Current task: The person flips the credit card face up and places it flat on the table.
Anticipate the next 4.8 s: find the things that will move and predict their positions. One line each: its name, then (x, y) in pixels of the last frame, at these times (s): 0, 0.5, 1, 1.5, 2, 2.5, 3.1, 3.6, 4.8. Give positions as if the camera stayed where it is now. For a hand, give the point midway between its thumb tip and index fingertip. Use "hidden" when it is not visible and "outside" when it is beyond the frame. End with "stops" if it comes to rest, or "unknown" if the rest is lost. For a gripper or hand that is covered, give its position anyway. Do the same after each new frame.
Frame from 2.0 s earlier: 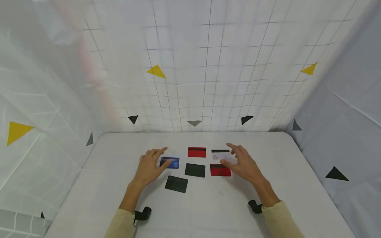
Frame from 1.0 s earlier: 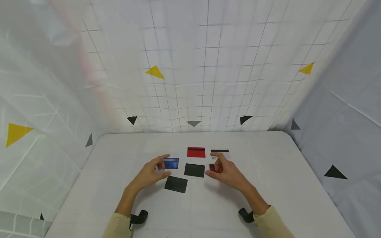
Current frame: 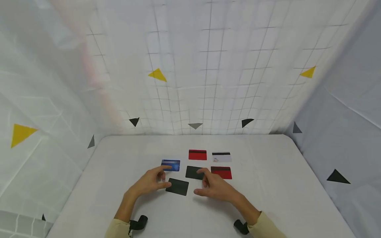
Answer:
left hand: (175, 177) (174, 182) (174, 186) (174, 188) (174, 188) (174, 189) (174, 189) (173, 189) (177, 187)
right hand: (200, 183) (194, 188) (192, 190) (192, 189) (191, 189) (190, 190) (190, 190) (191, 190) (193, 186)

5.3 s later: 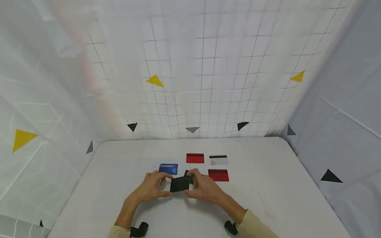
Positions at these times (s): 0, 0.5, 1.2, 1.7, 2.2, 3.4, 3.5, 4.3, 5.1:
black chip card: (180, 184) (181, 183) (184, 183) (184, 182) (185, 182) (188, 184) (188, 185) (188, 188) (184, 189)
left hand: (176, 188) (179, 187) (184, 188) (187, 189) (186, 186) (184, 186) (184, 186) (184, 188) (179, 191)
right hand: (190, 184) (189, 184) (188, 184) (187, 183) (188, 183) (188, 187) (188, 187) (189, 189) (192, 192)

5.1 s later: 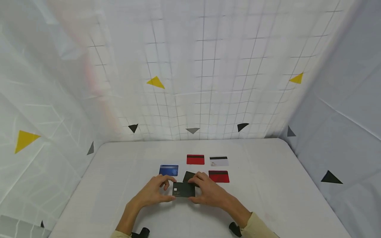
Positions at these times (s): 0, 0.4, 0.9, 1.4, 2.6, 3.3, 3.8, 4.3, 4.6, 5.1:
black chip card: (184, 190) (183, 192) (183, 195) (183, 198) stops
left hand: (180, 191) (179, 193) (178, 196) (178, 199) (179, 200) (180, 199) (181, 195) (185, 188) (185, 185) (189, 179)
right hand: (192, 192) (194, 194) (195, 197) (195, 200) (195, 200) (195, 198) (200, 193) (206, 186) (210, 184) (209, 183)

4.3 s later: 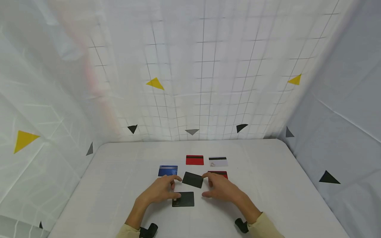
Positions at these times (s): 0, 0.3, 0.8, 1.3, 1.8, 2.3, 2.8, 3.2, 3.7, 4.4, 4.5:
left hand: (185, 189) (185, 185) (188, 180) (190, 179) stops
right hand: (206, 187) (209, 184) (208, 183) (207, 183) (206, 183) (206, 184) (206, 184) (206, 184) (206, 183) (207, 179) (207, 178)

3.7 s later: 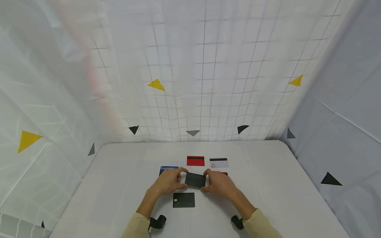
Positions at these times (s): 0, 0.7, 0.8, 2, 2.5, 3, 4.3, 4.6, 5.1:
black VIP card: (195, 180) (196, 178) (196, 178) (196, 175) (196, 176) (197, 177) (203, 176) (202, 176) (201, 178)
right hand: (207, 184) (208, 180) (208, 179) (204, 175) (203, 175) (202, 176) (201, 175) (201, 176) (200, 179)

